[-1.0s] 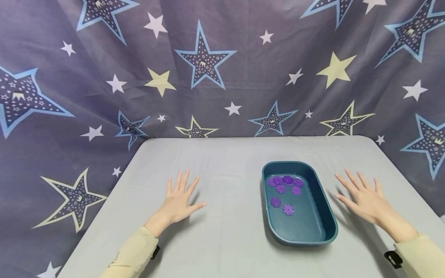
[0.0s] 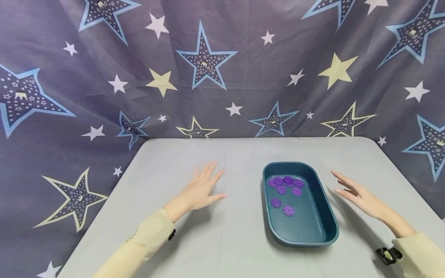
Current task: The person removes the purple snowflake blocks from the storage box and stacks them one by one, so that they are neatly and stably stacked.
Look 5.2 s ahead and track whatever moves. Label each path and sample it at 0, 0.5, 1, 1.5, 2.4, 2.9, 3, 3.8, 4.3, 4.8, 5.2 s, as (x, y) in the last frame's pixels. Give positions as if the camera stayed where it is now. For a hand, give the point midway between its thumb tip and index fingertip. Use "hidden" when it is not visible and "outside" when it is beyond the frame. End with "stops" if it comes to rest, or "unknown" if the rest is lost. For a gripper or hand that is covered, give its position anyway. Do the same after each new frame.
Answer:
purple snowflake block: (289, 211) (289, 211) (289, 211) (289, 211) (289, 211) (289, 211) (289, 211) (290, 211) (290, 211) (287, 203) (279, 196)
left hand: (221, 181) (242, 179) (262, 187) (279, 198) (287, 207) (287, 210) (287, 211) (285, 211) (286, 205) (283, 197) (275, 191)
right hand: (328, 180) (321, 184) (319, 188) stops

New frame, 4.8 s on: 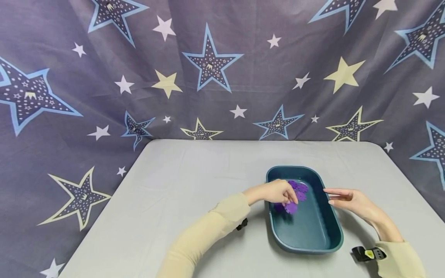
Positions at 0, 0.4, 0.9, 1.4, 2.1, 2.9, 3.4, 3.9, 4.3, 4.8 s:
purple snowflake block: (291, 208) (283, 200) (267, 195) (248, 195) (240, 199) stops
left hand: (287, 201) (279, 195) (260, 189) (242, 191) (234, 195) (233, 196) (232, 197) (233, 194) (241, 187) (256, 186)

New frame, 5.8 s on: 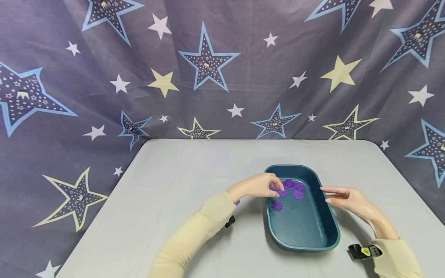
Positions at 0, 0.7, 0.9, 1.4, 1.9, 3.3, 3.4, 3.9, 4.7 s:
purple snowflake block: (277, 205) (277, 205) (277, 205) (277, 205) (277, 205) (279, 206) (279, 206) (281, 206) (283, 198)
left hand: (275, 193) (280, 202) (280, 204) (277, 206) (275, 206) (275, 203) (276, 202) (278, 199) (279, 192)

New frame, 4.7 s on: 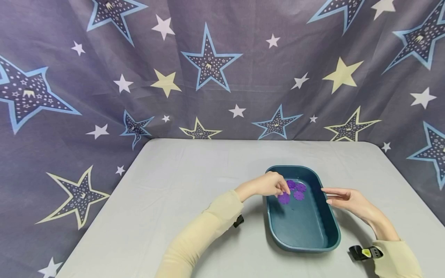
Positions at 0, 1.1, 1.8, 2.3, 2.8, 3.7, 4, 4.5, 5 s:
purple snowflake block: (284, 198) (268, 192) (252, 195) (243, 197) (238, 199) stops
left hand: (280, 192) (262, 186) (247, 190) (238, 192) (233, 193) (231, 195) (231, 195) (231, 194) (248, 184)

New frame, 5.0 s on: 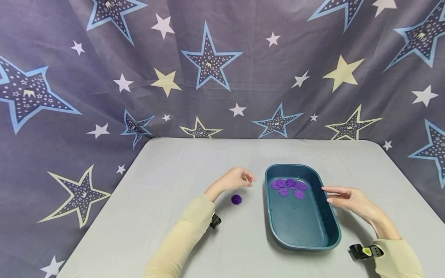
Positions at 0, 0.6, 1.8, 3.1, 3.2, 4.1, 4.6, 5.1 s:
left hand: (248, 183) (266, 181) (281, 188) (280, 193) (280, 193) (280, 193) (280, 193) (281, 189)

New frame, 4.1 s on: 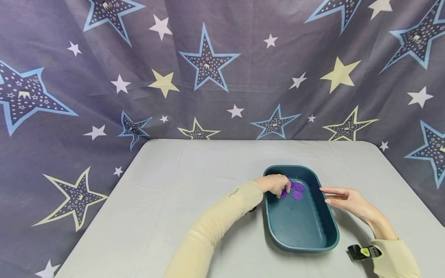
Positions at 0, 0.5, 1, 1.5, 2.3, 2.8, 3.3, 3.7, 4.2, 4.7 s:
purple snowflake block: (283, 194) (284, 195) (284, 194) (283, 191) (275, 189) (260, 190) (247, 194) (241, 198) (237, 199) (235, 200)
left hand: (279, 194) (278, 194) (280, 190) (278, 186) (269, 184) (255, 186) (243, 189) (237, 193) (233, 194) (233, 195)

